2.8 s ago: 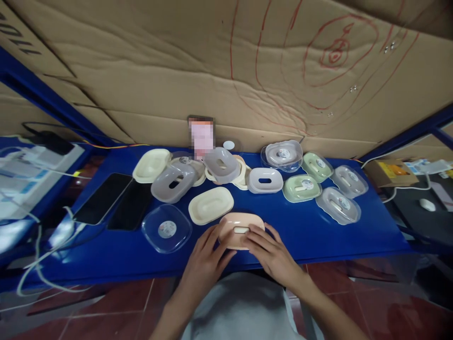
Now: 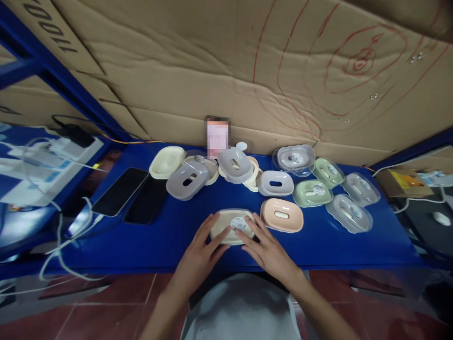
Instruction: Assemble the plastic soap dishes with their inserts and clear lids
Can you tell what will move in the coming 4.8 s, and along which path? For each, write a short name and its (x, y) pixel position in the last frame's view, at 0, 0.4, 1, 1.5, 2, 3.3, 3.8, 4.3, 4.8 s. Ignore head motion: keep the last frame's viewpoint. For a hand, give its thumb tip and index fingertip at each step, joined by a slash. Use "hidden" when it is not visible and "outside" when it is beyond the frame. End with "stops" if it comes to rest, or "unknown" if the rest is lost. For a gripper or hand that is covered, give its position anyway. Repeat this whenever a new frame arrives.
cream soap dish base: (231, 228) (230, 227) (233, 227) (231, 228) (213, 232) (226, 234) (218, 240) hidden hidden
clear lid with sticker: (234, 225) (231, 224) (235, 225) (233, 224) (251, 206) (251, 204) (250, 204) (231, 234) (234, 234)
grey slotted insert: (187, 180) (187, 180) (187, 180) (187, 180) (187, 180) (226, 229) (218, 238) (229, 235) (231, 236)
left hand: (225, 243)/(233, 226) (223, 243)/(225, 226) (224, 243)/(230, 227) (223, 242)/(223, 226) (202, 252)/(203, 242) (216, 254)/(221, 246) (208, 262)/(211, 252) (219, 252)/(217, 221) (222, 254)/(220, 224)
right hand: (248, 245)/(236, 230) (246, 242)/(230, 230) (246, 243)/(235, 229) (250, 242)/(237, 228) (252, 234)/(242, 217) (242, 247)/(236, 241) (246, 234)/(241, 216) (248, 250)/(231, 245) (250, 250)/(232, 244)

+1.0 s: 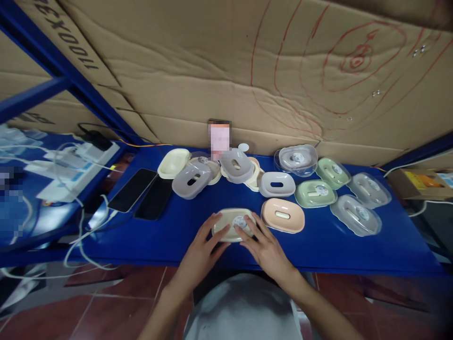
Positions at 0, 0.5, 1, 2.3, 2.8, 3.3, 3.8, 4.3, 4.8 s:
cream soap dish base: (233, 226) (231, 227) (214, 230) (226, 232) (218, 238) hidden hidden hidden hidden
peach slotted insert: (282, 214) (282, 214) (282, 214) (282, 214) (282, 214) (282, 214) (282, 214) (282, 214) (295, 215)
clear lid with sticker: (235, 224) (233, 223) (251, 205) (251, 204) (250, 203) (231, 232) (234, 233) (230, 235) (183, 218)
grey slotted insert: (192, 179) (192, 179) (192, 179) (227, 228) (219, 236) (229, 234) (232, 235) (228, 237) (182, 221)
left hand: (225, 241)/(231, 226) (224, 240)/(223, 224) (203, 248)/(204, 239) (216, 251)/(221, 243) (208, 258)/(212, 249) (219, 249)/(217, 219) (222, 252)/(220, 222) (221, 257)/(217, 227) (186, 241)/(173, 214)
right hand: (246, 242)/(235, 228) (250, 241)/(236, 227) (252, 233)/(241, 216) (242, 246)/(235, 240) (246, 233)/(241, 216) (247, 249)/(231, 243) (250, 249)/(232, 242) (249, 251)/(229, 247) (285, 225)/(286, 208)

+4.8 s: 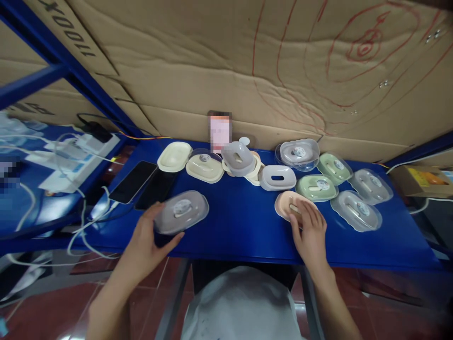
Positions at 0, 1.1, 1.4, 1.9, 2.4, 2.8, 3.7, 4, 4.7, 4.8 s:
cream soap dish base: hidden (233, 222) (224, 218) (223, 219) (222, 211) (231, 211) (239, 206) (241, 213) hidden hidden
peach slotted insert: (294, 208) (267, 204) (279, 204) (279, 204) (279, 204) (242, 207) (238, 196) (241, 211) (248, 219) (245, 223)
clear lid with sticker: (205, 163) (205, 163) (205, 163) (194, 162) (264, 236) (295, 210) (295, 210) (295, 210) (250, 217) (247, 221)
left hand: (185, 232)/(172, 206) (228, 237)/(231, 232) (219, 236)/(223, 226) (221, 236)/(223, 228) (222, 227)/(223, 219) (231, 223)/(231, 205) (235, 214)/(233, 200) (229, 230)/(235, 218) (238, 238)/(239, 212) (236, 240)/(236, 215)
right hand: (283, 218)/(285, 201) (277, 220)/(267, 209) (245, 205)/(241, 196) (195, 182)/(199, 159) (278, 238)/(274, 217) (258, 223)/(248, 218) (256, 209)/(245, 199) (263, 231)/(252, 216) (261, 237)/(246, 227) (261, 238)/(245, 231)

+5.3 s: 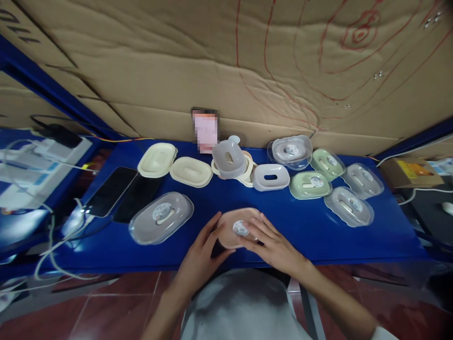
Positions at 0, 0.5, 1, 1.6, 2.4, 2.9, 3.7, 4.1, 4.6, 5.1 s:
lavender slotted insert: (271, 177) (271, 177) (271, 177) (240, 231) (224, 231) (246, 227) (245, 232) (246, 233) (243, 234) (232, 233)
peach slotted insert: (240, 229) (240, 223) (215, 196) stops
clear lid with sticker: (241, 227) (241, 221) (215, 193) stops
cream soap dish base: hidden hidden hidden (242, 166) (268, 232) (247, 231) (245, 233) (245, 234) hidden hidden
cream soap dish base: (248, 176) (248, 176) (248, 176) (248, 176) (248, 176) (248, 176) (248, 176) (248, 176) (248, 176) (266, 199)
clear lid with sticker: (292, 148) (292, 148) (292, 148) (292, 148) (292, 148) (292, 148) (291, 149) (248, 228) (245, 231) (231, 230)
left hand: (229, 247)/(226, 224) (232, 244)/(234, 225) (227, 228)/(234, 210) (229, 250)/(242, 236) (217, 254)/(223, 239) (235, 248)/(246, 236) (236, 248)/(243, 239) (233, 252)/(234, 238) (233, 250)/(236, 239) (220, 255)/(221, 247)
right hand: (254, 243)/(237, 239) (252, 239)/(240, 227) (270, 206)/(267, 187) (241, 177)/(240, 164) (280, 247)/(271, 238) (260, 252)/(254, 240) (288, 162)/(293, 146) (264, 251)/(259, 232) (254, 252)/(243, 242) (256, 240)/(252, 215)

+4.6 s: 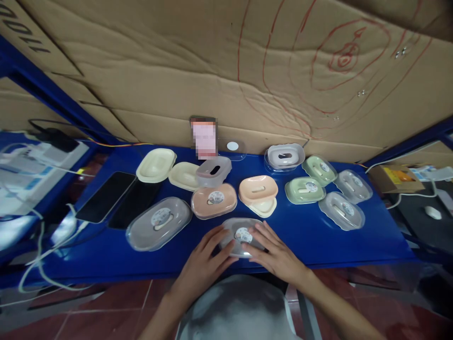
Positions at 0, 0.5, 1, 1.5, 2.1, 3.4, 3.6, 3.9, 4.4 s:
lavender slotted insert: (242, 238) (231, 237) (229, 230) (263, 200) stops
peach slotted insert: (258, 188) (258, 188) (258, 188) (258, 188) (250, 176) (233, 239) (229, 239) (230, 239) (238, 236)
cream soap dish base: (264, 206) (264, 204) (272, 219) (248, 240) (236, 237) (238, 234) (237, 232) (239, 237) (241, 237)
clear lid with sticker: (232, 149) (232, 149) (232, 149) (232, 149) (232, 149) (231, 149) (232, 152) (256, 209) (246, 236)
clear lid with sticker: (243, 235) (230, 234) (230, 227) (264, 197) stops
left hand: (232, 255)/(235, 244) (219, 260)/(221, 252) (222, 251)/(223, 245) (252, 268)/(258, 252) (222, 259)/(231, 252) (227, 251)/(232, 238) (226, 251)/(229, 237) (227, 254)/(229, 241) (228, 255)/(228, 233)
right hand: (253, 256)/(242, 246) (255, 244)/(250, 219) (286, 242)/(273, 230) (288, 235)/(275, 224) (250, 191)/(246, 188) (242, 158)/(237, 144) (244, 147)/(240, 142) (266, 204)/(260, 205) (256, 257)/(253, 230)

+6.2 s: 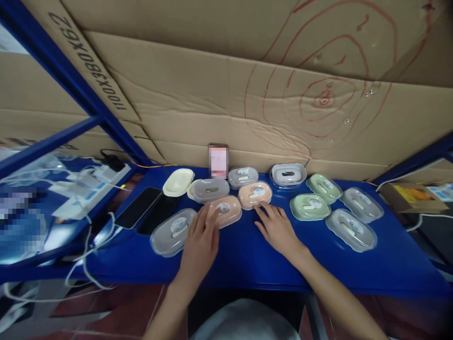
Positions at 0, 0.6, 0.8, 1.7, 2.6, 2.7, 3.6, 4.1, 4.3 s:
cream soap dish base: (192, 191) (192, 191) (192, 191) (259, 248) (253, 243) (255, 242) hidden hidden hidden
grey slotted insert: (211, 190) (225, 207) (256, 239) (285, 228) (253, 241) stops
cream soap dish base: (178, 181) (178, 181) (178, 181) (178, 181) (178, 181) (179, 181) (194, 194) stops
lavender slotted insert: (288, 174) (288, 174) (288, 174) (288, 174) (288, 174) (288, 174) (289, 179) stops
clear lid with sticker: (286, 182) (286, 182) (286, 182) (286, 182) (286, 182) (286, 182) (286, 182) (272, 193) (262, 207)
left hand: (213, 225)/(219, 206) (211, 224)/(219, 214) (235, 253)/(250, 245) (243, 266)/(256, 259) (205, 212)/(207, 202) (192, 190)/(184, 182) (209, 206)/(212, 194) (263, 199)/(266, 191) (251, 214)/(248, 199)
right hand: (258, 221)/(253, 207) (264, 257)/(263, 241) (259, 262)/(252, 248) (286, 245)/(284, 233) (264, 255)/(257, 237) (266, 252)/(260, 233) (287, 189)/(287, 188) (293, 190)/(295, 190) (292, 186)/(291, 183)

